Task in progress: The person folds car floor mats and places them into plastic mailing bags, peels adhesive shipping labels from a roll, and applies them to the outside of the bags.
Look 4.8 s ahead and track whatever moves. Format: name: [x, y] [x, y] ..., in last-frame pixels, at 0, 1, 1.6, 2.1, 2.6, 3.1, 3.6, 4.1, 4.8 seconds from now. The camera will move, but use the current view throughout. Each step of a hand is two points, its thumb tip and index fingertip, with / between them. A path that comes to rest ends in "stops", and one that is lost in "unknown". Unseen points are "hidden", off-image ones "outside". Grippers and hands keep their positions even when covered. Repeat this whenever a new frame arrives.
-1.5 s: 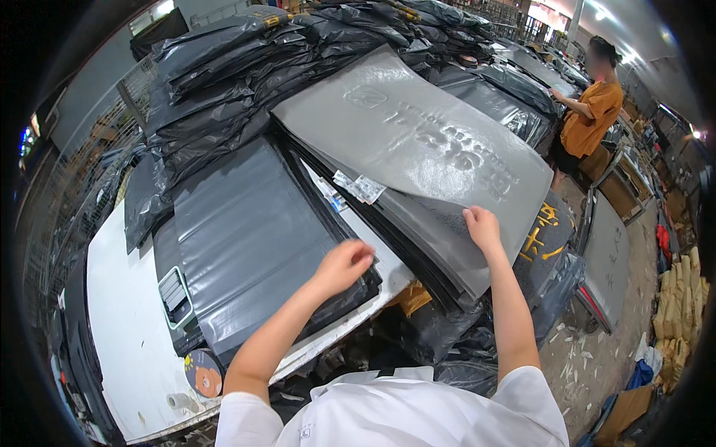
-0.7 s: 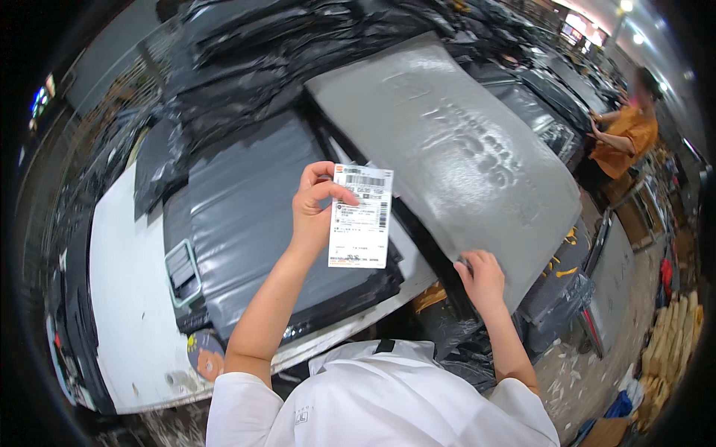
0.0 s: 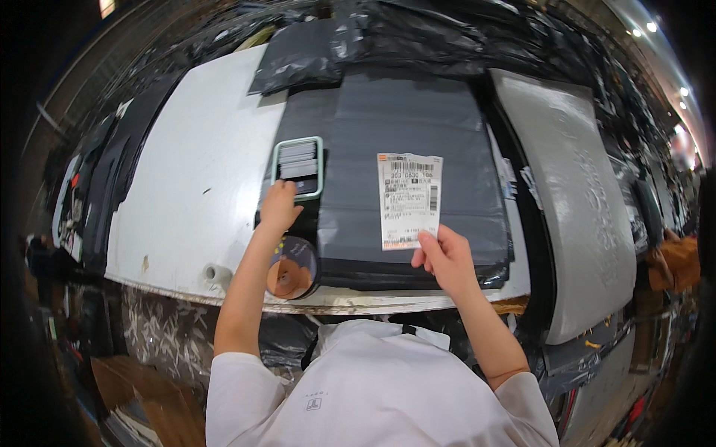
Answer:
gray floor mat with yellow lettering: [571, 196] [597, 203] [693, 234] [584, 176] [618, 187] [659, 232] [615, 271] [543, 293] [502, 304]
dark gray plastic mailing bag: [408, 168] [408, 168] [408, 168] [408, 168] [408, 168] [408, 168] [408, 168] [410, 161] [417, 149]
white shipping label: [409, 201] hidden [313, 222] stops
left hand: [297, 204]/[293, 192] [393, 193]/[398, 188] [577, 197]/[570, 196] [492, 212]/[492, 219] [578, 221]/[583, 204] [596, 268]/[615, 262] [431, 239]/[432, 203] [392, 252]/[394, 247] [392, 242]/[392, 237]
right hand: [422, 235]/[412, 240] [566, 306]/[574, 293] [671, 342]/[674, 333] [556, 199]/[568, 189] [509, 232]/[519, 211] [612, 247]/[621, 234] [543, 295]/[554, 269] [465, 315]/[476, 287] [432, 321]/[434, 298]

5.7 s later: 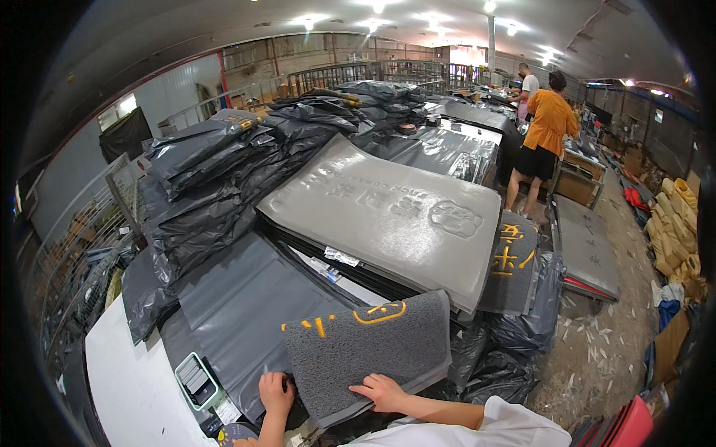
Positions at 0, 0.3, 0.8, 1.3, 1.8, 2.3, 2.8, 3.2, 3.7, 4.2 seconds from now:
gray floor mat with yellow lettering: [369, 352] [367, 351] [365, 345] [381, 343] [380, 341] [377, 342] [375, 344] [375, 344] [379, 340] [369, 368]
dark gray plastic mailing bag: [246, 313] [243, 307] [249, 301] [266, 294] [271, 287] [270, 291] [267, 292] [265, 291] [259, 299] [266, 299]
left hand: [288, 383]/[284, 380] [286, 383]/[282, 381] [283, 382]/[279, 379] [284, 383]/[280, 378] [285, 386]/[280, 382] [285, 385]/[280, 383] [284, 385]/[280, 382] [285, 386]/[280, 384] [284, 383]/[284, 372] [253, 375]/[250, 361]
right hand: [372, 401]/[351, 388] [370, 403]/[350, 388] [366, 404]/[344, 387] [361, 413]/[347, 391] [359, 408]/[350, 395] [361, 412]/[350, 394] [361, 419]/[349, 394] [362, 419]/[349, 393] [378, 393]/[359, 370] [368, 415]/[334, 396]

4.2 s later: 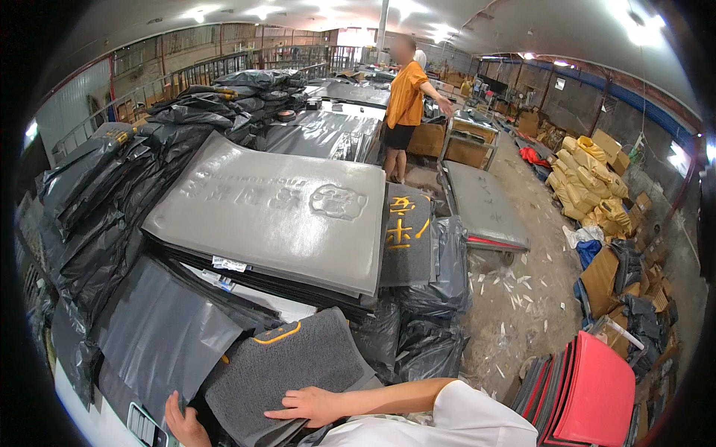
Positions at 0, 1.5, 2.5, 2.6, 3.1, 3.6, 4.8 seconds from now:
gray floor mat with yellow lettering: [289, 374] [257, 379] [255, 382] [253, 387] [256, 386] [249, 389] [246, 365]
dark gray plastic mailing bag: [168, 330] [154, 331] [156, 331] [161, 328] [160, 331] [153, 328] [149, 323]
left hand: [188, 412]/[179, 398] [213, 435]/[195, 419] [213, 432]/[197, 420] [218, 434]/[200, 421] [204, 416]/[176, 413] [185, 402]/[159, 381] [176, 377]/[169, 364]
right hand: [308, 421]/[266, 412] [236, 428]/[207, 404] [240, 426]/[211, 406] [247, 403]/[223, 380] [269, 364]/[272, 345] [245, 338]/[244, 322] [216, 298]/[218, 296]

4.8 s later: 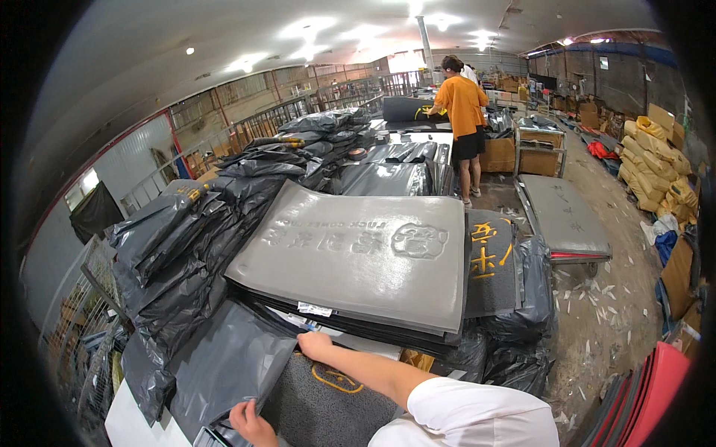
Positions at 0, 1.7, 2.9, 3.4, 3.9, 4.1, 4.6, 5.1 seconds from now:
dark gray plastic mailing bag: [229, 363] [191, 362] [255, 391] [264, 395] [276, 399] stops
small black card: hidden hidden hidden hidden outside outside outside [256, 445]
right hand: [298, 341]/[300, 340] [154, 109]/[137, 123] [320, 427]/[315, 418] [341, 422]/[337, 416] [292, 406]/[274, 379] unknown

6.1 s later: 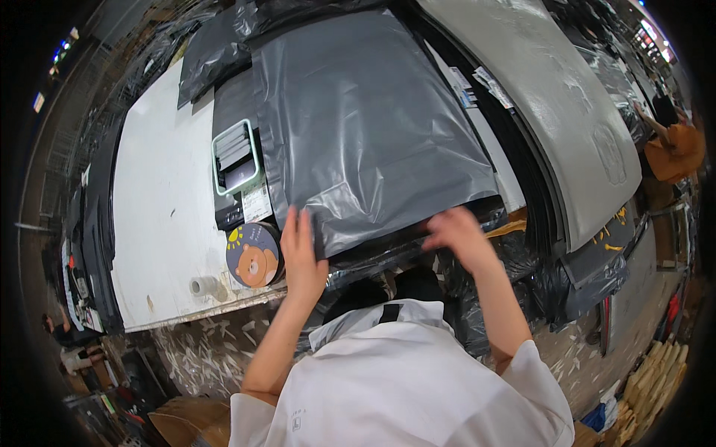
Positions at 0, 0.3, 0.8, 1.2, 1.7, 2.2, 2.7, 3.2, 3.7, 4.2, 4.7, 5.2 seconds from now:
dark gray plastic mailing bag: [369, 134] [374, 154] [383, 160] [379, 148] [355, 115] [356, 121] [345, 128] [345, 128] [345, 128] [345, 128] [345, 128] [360, 128]
white shipping label: [256, 203] [256, 203] [256, 203] [256, 203] [256, 203] [256, 203] [290, 156] [391, 182] [382, 192] [446, 202] [391, 155] [393, 153]
white label backing paper: hidden hidden hidden hidden hidden hidden hidden hidden hidden [362, 252] [353, 283] hidden
left hand: [317, 248]/[307, 213] [320, 274]/[326, 270] [324, 292]/[326, 287] [295, 241]/[308, 217] [317, 211]/[319, 191] [314, 199]/[308, 188] [298, 207]/[293, 194] [349, 255]/[348, 242] [354, 257]/[350, 255] [322, 285]/[317, 283] [316, 282]/[315, 272] [307, 216]/[287, 206]
right hand: [437, 223]/[425, 214] [400, 150]/[406, 117] [406, 287]/[403, 281] [511, 197]/[505, 178] [435, 165]/[431, 145] [459, 139]/[475, 128] [377, 217]/[370, 198] [399, 214]/[399, 181] [392, 228]/[404, 183] [485, 176]/[480, 182] [360, 143]/[370, 105] [437, 124]/[459, 109]

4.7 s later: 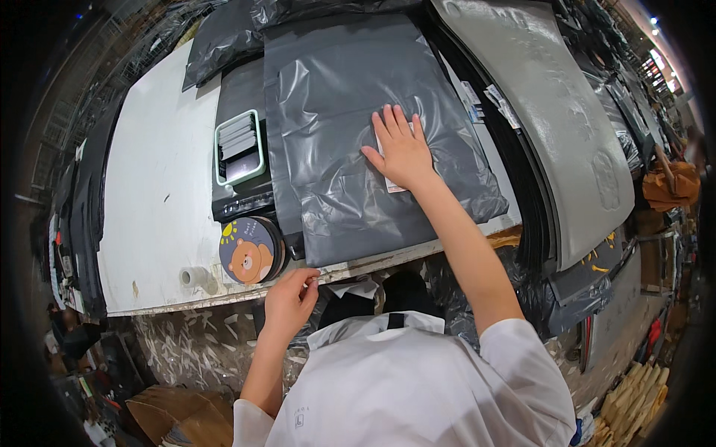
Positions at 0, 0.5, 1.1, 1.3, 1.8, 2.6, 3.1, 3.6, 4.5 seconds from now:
gray floor mat with yellow lettering: [548, 117] [548, 117] [548, 117] [548, 117] [548, 117] [570, 106] [568, 105] [547, 109] [547, 109]
dark gray plastic mailing bag: [375, 134] [367, 133] [391, 128] outside hidden hidden hidden hidden hidden
white shipping label: [394, 162] [395, 160] [427, 214] outside hidden hidden hidden hidden hidden
white shipping label: [502, 108] [502, 108] [502, 108] [502, 108] [502, 108] [502, 108] [487, 100] [511, 148] [239, 186]
left hand: [311, 285]/[311, 274] [305, 217]/[285, 206] [348, 230]/[327, 222] [228, 252]/[189, 225] [321, 256]/[324, 242] [488, 127]/[483, 119] [455, 82]/[453, 82] [466, 108]/[465, 106] [241, 173]/[241, 171]
right hand: [365, 148]/[379, 111] [441, 135]/[463, 122] [463, 93]/[478, 56] outside [283, 146]/[282, 115] [556, 181]/[559, 185] [559, 180]/[561, 183] [505, 179]/[485, 165] [260, 201]/[256, 204]

